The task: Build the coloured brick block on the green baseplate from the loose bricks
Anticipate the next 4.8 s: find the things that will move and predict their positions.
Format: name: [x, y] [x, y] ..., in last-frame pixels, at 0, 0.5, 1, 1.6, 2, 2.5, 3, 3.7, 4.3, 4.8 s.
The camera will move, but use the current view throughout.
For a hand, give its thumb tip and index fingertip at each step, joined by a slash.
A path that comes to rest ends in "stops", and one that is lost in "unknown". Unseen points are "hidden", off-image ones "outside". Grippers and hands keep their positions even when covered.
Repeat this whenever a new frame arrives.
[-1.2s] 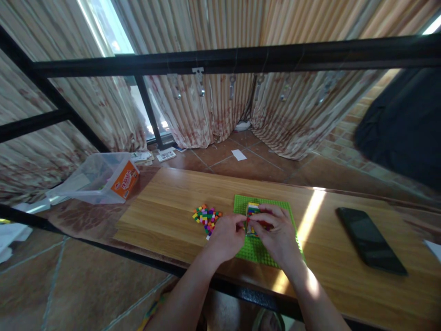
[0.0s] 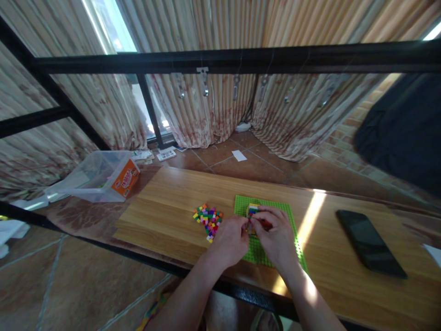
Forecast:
left hand: [243, 232]/[250, 234] [244, 232]/[251, 230] [243, 233]/[250, 229] [243, 235]/[250, 228] [240, 229]/[248, 223] [252, 221]/[256, 207] [255, 219]/[256, 203] [248, 221]/[249, 211] [250, 222]/[252, 213] [249, 222]/[254, 215]
right hand: [255, 218]/[252, 221] [258, 219]/[253, 219] [257, 216]/[253, 217] [257, 216]/[253, 218] [258, 215]/[254, 217] [260, 218]/[254, 214] [275, 218]/[270, 217] [282, 227]/[281, 228] [279, 227]/[281, 228] [277, 227]/[279, 230]

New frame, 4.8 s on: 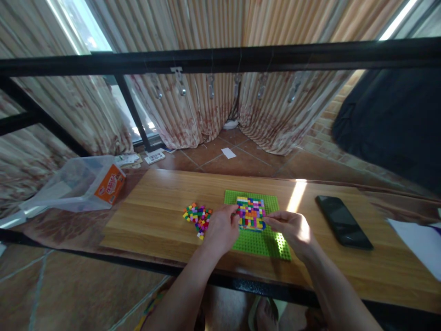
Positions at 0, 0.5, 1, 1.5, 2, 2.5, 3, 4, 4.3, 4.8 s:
small purple brick: hidden hidden hidden hidden hidden [243, 219] [257, 217] [259, 216] stops
left hand: [236, 216]/[241, 209] [202, 216]/[209, 213] [205, 218]/[211, 217] [211, 235]/[218, 231] [211, 231]/[215, 232] [238, 222]/[240, 224] [256, 221]/[259, 221] [260, 219]/[262, 216] stops
right hand: [262, 218]/[265, 220] [273, 213]/[272, 215] [269, 212]/[268, 216] [269, 213]/[267, 215] [265, 211]/[265, 215] [266, 209]/[264, 217] [268, 211]/[264, 219] [263, 213]/[262, 221] stops

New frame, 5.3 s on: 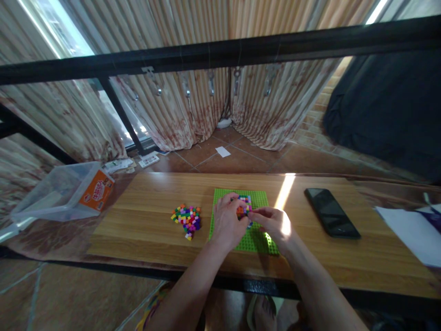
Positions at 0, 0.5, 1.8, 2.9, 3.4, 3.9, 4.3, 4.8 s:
left hand: [247, 217]/[247, 208] [248, 220]/[246, 207] [245, 217]/[248, 220] [244, 216]/[247, 215] [246, 215]/[247, 218] [246, 216]/[248, 221] [246, 218]/[248, 220] [192, 219]/[197, 214]
right hand: [249, 213]/[251, 215] [249, 213]/[251, 215] [250, 211]/[252, 216] [251, 210]/[251, 215] [249, 211]/[250, 213] [250, 212]/[250, 212] [250, 213]/[250, 213] [256, 208]/[259, 208]

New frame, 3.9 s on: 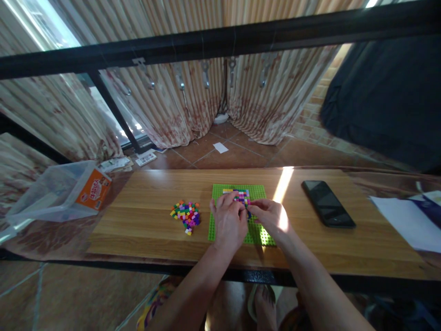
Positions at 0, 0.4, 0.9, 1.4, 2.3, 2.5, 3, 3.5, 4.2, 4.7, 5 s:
small red brick: hidden hidden hidden hidden hidden hidden [178, 197] [233, 205] [234, 209] [238, 211] [240, 213]
left hand: [244, 210]/[246, 214] [245, 211]/[247, 213] [191, 214]/[196, 209] [170, 216]/[176, 211] [180, 211]/[186, 206] [175, 206]/[181, 201] [178, 201]/[184, 200] [230, 211]/[234, 208] [232, 211]/[237, 221] [237, 217]/[243, 216] [237, 216]/[243, 218]
right hand: [248, 206]/[248, 206] [248, 207]/[248, 207] [255, 202]/[257, 202] [251, 202]/[253, 202] [249, 202]/[251, 202] [249, 202]/[251, 202] [249, 201]/[249, 202] [240, 209]/[235, 203] [244, 209]/[241, 209] [248, 205]/[248, 202] [245, 206]/[248, 198]

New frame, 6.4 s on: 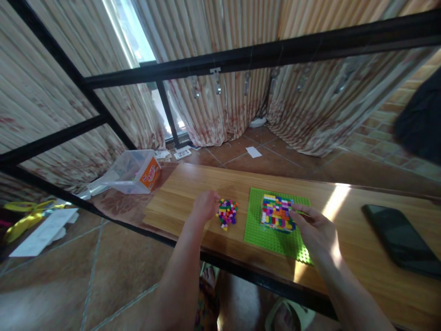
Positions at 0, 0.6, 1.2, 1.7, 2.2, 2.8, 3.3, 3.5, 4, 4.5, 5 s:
small toy brick: hidden [223, 196] [273, 207] [265, 213] [276, 219] [277, 220] [277, 221] [271, 217] [271, 211] [267, 212] [272, 219]
left hand: [217, 205]/[221, 203] [219, 198]/[222, 199] [270, 210]/[273, 211] [260, 214]/[266, 216] [272, 227]/[279, 218] [274, 230]/[281, 218] [274, 230]/[281, 216] [272, 227]/[280, 215] [272, 217]/[276, 204] [266, 217]/[268, 209] [272, 227]/[276, 216]
right hand: [289, 210]/[291, 206] [296, 206]/[298, 205] [279, 208]/[270, 207] [294, 206]/[289, 204] [281, 213]/[280, 214] [286, 212]/[284, 211] [283, 212]/[282, 212] [285, 211]/[283, 211] [276, 214]/[271, 211] [285, 210]/[278, 208] [279, 215]/[276, 214]

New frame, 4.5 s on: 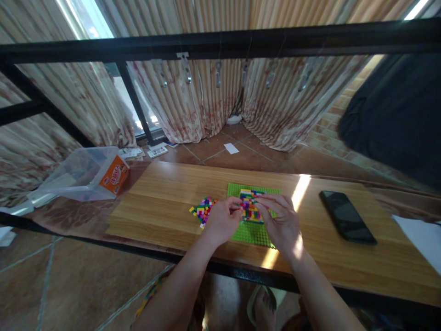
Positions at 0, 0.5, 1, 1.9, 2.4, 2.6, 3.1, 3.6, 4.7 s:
small toy brick: [243, 207] [249, 213] [251, 213] [240, 205] [246, 205] [241, 206] [247, 212] [248, 212] hidden
left hand: [242, 212]/[245, 204] [248, 222]/[252, 210] [251, 225]/[256, 211] [240, 210]/[245, 205] [245, 210]/[249, 198] [240, 210]/[245, 204] [244, 215]/[251, 211] [245, 216]/[251, 212] [197, 205]/[201, 202]

